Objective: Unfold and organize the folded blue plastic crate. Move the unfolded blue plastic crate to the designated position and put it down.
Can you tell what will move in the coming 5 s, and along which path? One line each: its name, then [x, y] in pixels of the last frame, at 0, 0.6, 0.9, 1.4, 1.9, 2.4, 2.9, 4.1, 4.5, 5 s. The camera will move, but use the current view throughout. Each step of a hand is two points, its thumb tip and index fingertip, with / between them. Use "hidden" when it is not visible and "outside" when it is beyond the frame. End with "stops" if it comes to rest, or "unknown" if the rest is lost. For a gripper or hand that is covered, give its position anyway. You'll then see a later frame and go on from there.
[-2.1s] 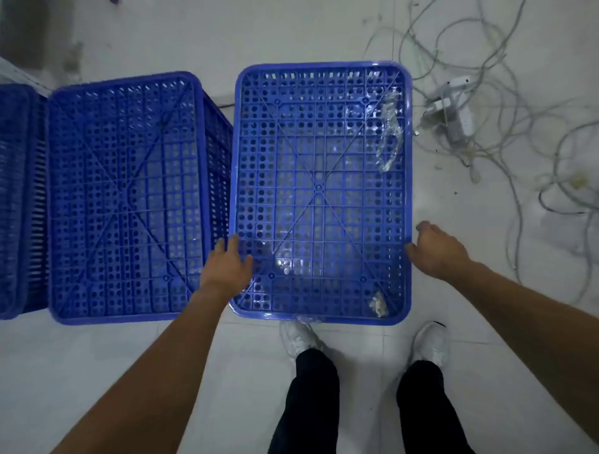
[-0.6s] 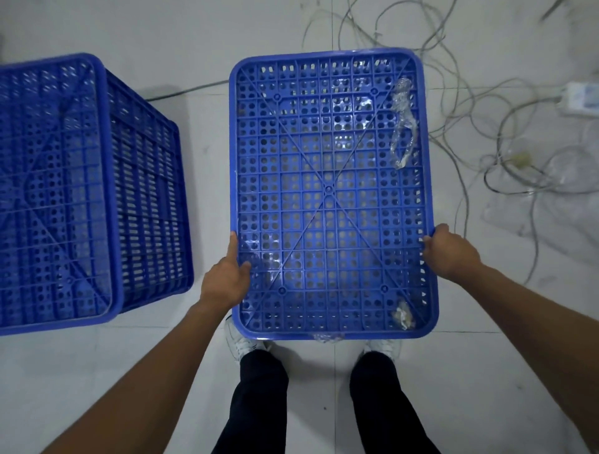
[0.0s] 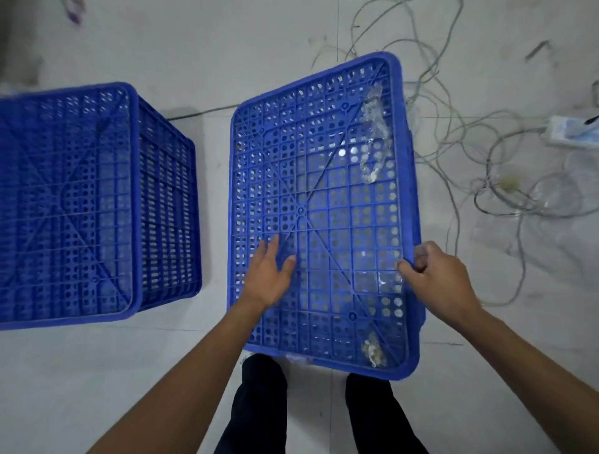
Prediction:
lighter blue plastic crate: [320, 213] [301, 211] [271, 208] [243, 211] [250, 210] [308, 215] [310, 215] [263, 218] [272, 216] [269, 210]
left hand: [293, 255]/[274, 234] [278, 243]/[251, 226] [229, 246]/[226, 231] [186, 238]/[189, 244] [191, 245]/[176, 256] [249, 248]/[236, 250] [264, 255]/[219, 244] [208, 248]/[193, 240] [199, 253]/[195, 249] [194, 248]/[180, 239]
right hand: [400, 260]/[415, 266] [306, 254]/[322, 259] [235, 249]/[244, 255] [303, 225]/[328, 199] [315, 224]/[320, 241] [379, 245]/[391, 277] [365, 249]/[374, 270] [285, 246]/[299, 234] [354, 240]/[367, 234] [355, 217]/[365, 206]

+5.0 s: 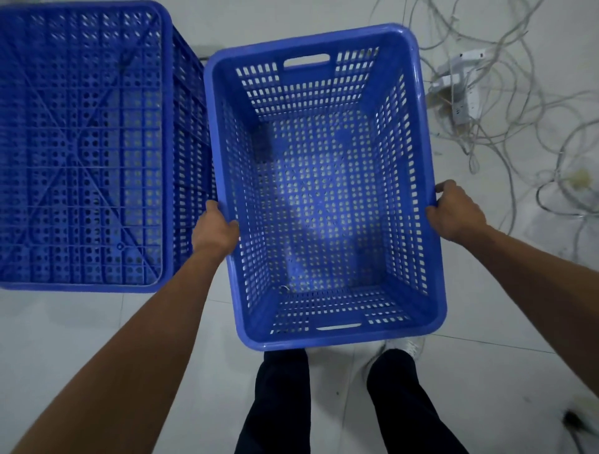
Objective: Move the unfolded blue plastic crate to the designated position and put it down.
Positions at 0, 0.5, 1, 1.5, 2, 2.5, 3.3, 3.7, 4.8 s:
lighter blue plastic crate: [325, 187] [326, 189] [366, 226] [507, 354] hidden hidden hidden hidden outside
left hand: [233, 222]/[217, 209] [233, 222]/[220, 216] [221, 226]/[209, 219] [36, 233]/[6, 236] unknown
right hand: [428, 207]/[439, 195] [423, 207]/[434, 209] [499, 200]/[511, 222] outside unknown

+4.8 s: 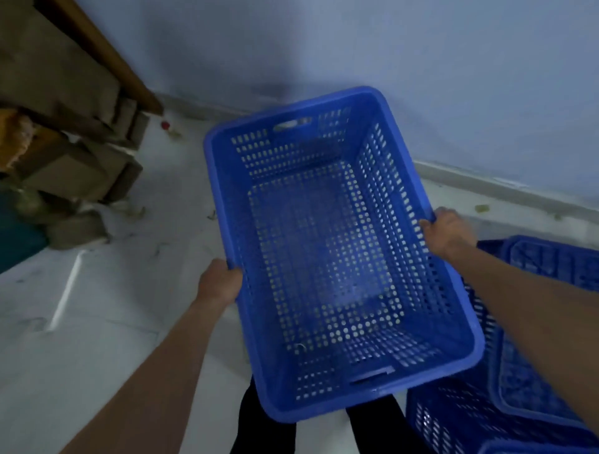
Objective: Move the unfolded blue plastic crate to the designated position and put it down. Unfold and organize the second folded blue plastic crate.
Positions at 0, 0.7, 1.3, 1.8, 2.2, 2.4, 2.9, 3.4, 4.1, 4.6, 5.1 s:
lighter blue plastic crate: [332, 251] [328, 241] [335, 217] [333, 215] [332, 210] [331, 208] [318, 195] [318, 193] [323, 165] stops
left hand: [240, 267]/[238, 275] [300, 304]/[308, 307] [339, 278]/[349, 284] [338, 271]/[322, 291] [323, 273]/[308, 262] [325, 272]/[306, 259] [308, 258]/[287, 251] [298, 254]/[287, 244] [421, 329]/[384, 310] outside outside
right hand: [424, 218]/[437, 223] [396, 164]/[403, 151] [379, 133]/[385, 112] [363, 240]/[357, 219] [372, 288]/[364, 270] [377, 289]/[364, 269] [359, 272]/[348, 255] [373, 275]/[371, 266] [596, 399]/[565, 379] outside outside

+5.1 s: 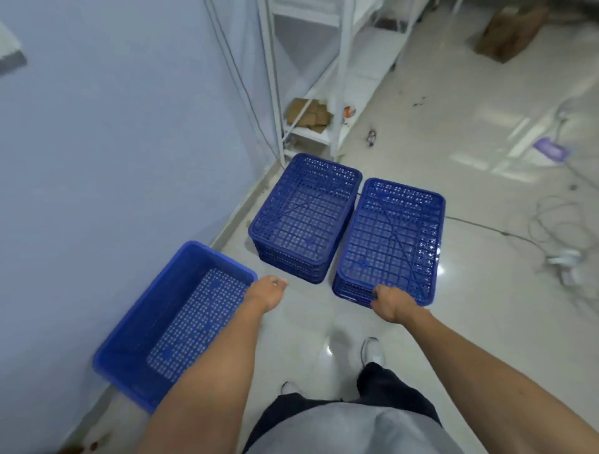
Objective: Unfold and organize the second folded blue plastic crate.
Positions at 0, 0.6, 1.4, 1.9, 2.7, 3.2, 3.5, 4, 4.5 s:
darker blue plastic crate: [391, 242] [391, 242] [391, 242] [391, 240] [401, 252] [442, 271] [458, 278] [486, 285] [478, 280]
left hand: [284, 280]/[279, 285] [420, 251]/[408, 254] [386, 223]/[378, 232] [367, 243]/[359, 235] [363, 247]/[358, 242] [401, 261]/[396, 256] [418, 266]/[413, 261] [451, 272]/[437, 267] [449, 278]/[428, 268]
right hand: [376, 300]/[378, 297] [492, 298]/[487, 296] [466, 264]/[466, 271] [436, 259]/[442, 261] [452, 263]/[455, 264] [498, 287]/[502, 291] [517, 297]/[521, 301] [548, 308]/[554, 312] [539, 293]/[546, 299]

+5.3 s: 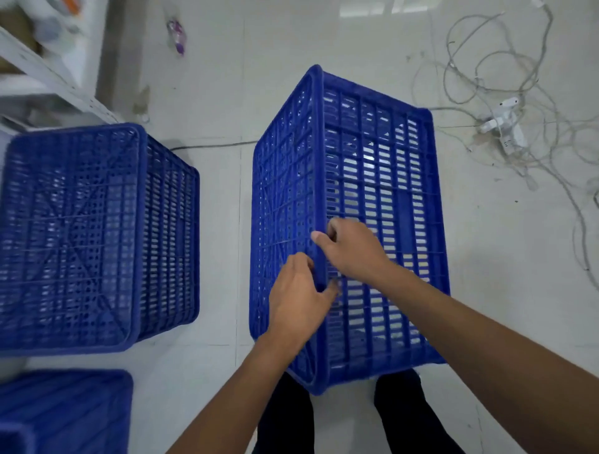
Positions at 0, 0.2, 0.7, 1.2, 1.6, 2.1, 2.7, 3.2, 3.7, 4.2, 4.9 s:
darker blue plastic crate: [344, 229] [329, 230] [292, 235] [301, 226] [344, 222] [395, 217] [362, 218] [322, 227] [317, 233] [312, 231] [308, 230]
left hand: [339, 278]/[315, 275] [285, 267]/[268, 270] [233, 273]/[220, 286] [236, 261]/[229, 264] [269, 264]/[274, 258] [315, 259]/[313, 254] [295, 259]/[292, 252] [286, 302]/[275, 275] [258, 293]/[257, 293] [249, 294]/[237, 283] [235, 269]/[225, 261]
right hand: [314, 231]/[333, 246] [274, 232]/[284, 246] [357, 233]/[383, 207] [357, 240]/[356, 251] [403, 237]/[401, 252] [455, 240]/[460, 266] [365, 257]/[369, 266] [268, 267]/[279, 278] [250, 281]/[266, 286] [327, 241]/[342, 251] [381, 220]/[396, 216]

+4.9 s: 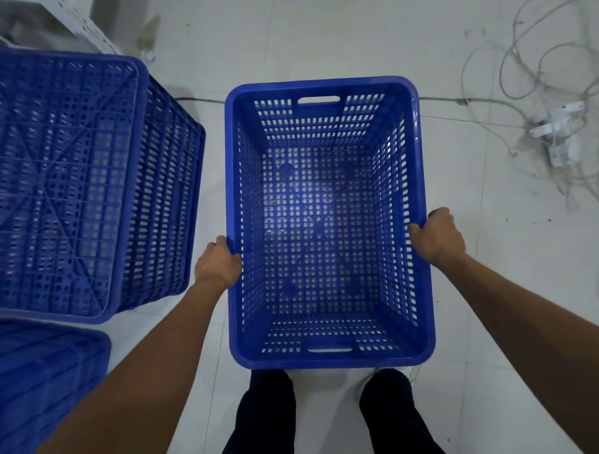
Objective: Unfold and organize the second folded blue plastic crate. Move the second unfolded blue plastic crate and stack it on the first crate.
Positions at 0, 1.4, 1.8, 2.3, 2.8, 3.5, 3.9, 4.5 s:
darker blue plastic crate: [326, 223] [344, 244] [388, 271] hidden hidden hidden outside outside
left hand: [234, 253]/[224, 241] [236, 238]/[223, 232] [152, 237]/[114, 232] unknown
right hand: [412, 225]/[430, 222] [452, 242]/[463, 248] outside unknown

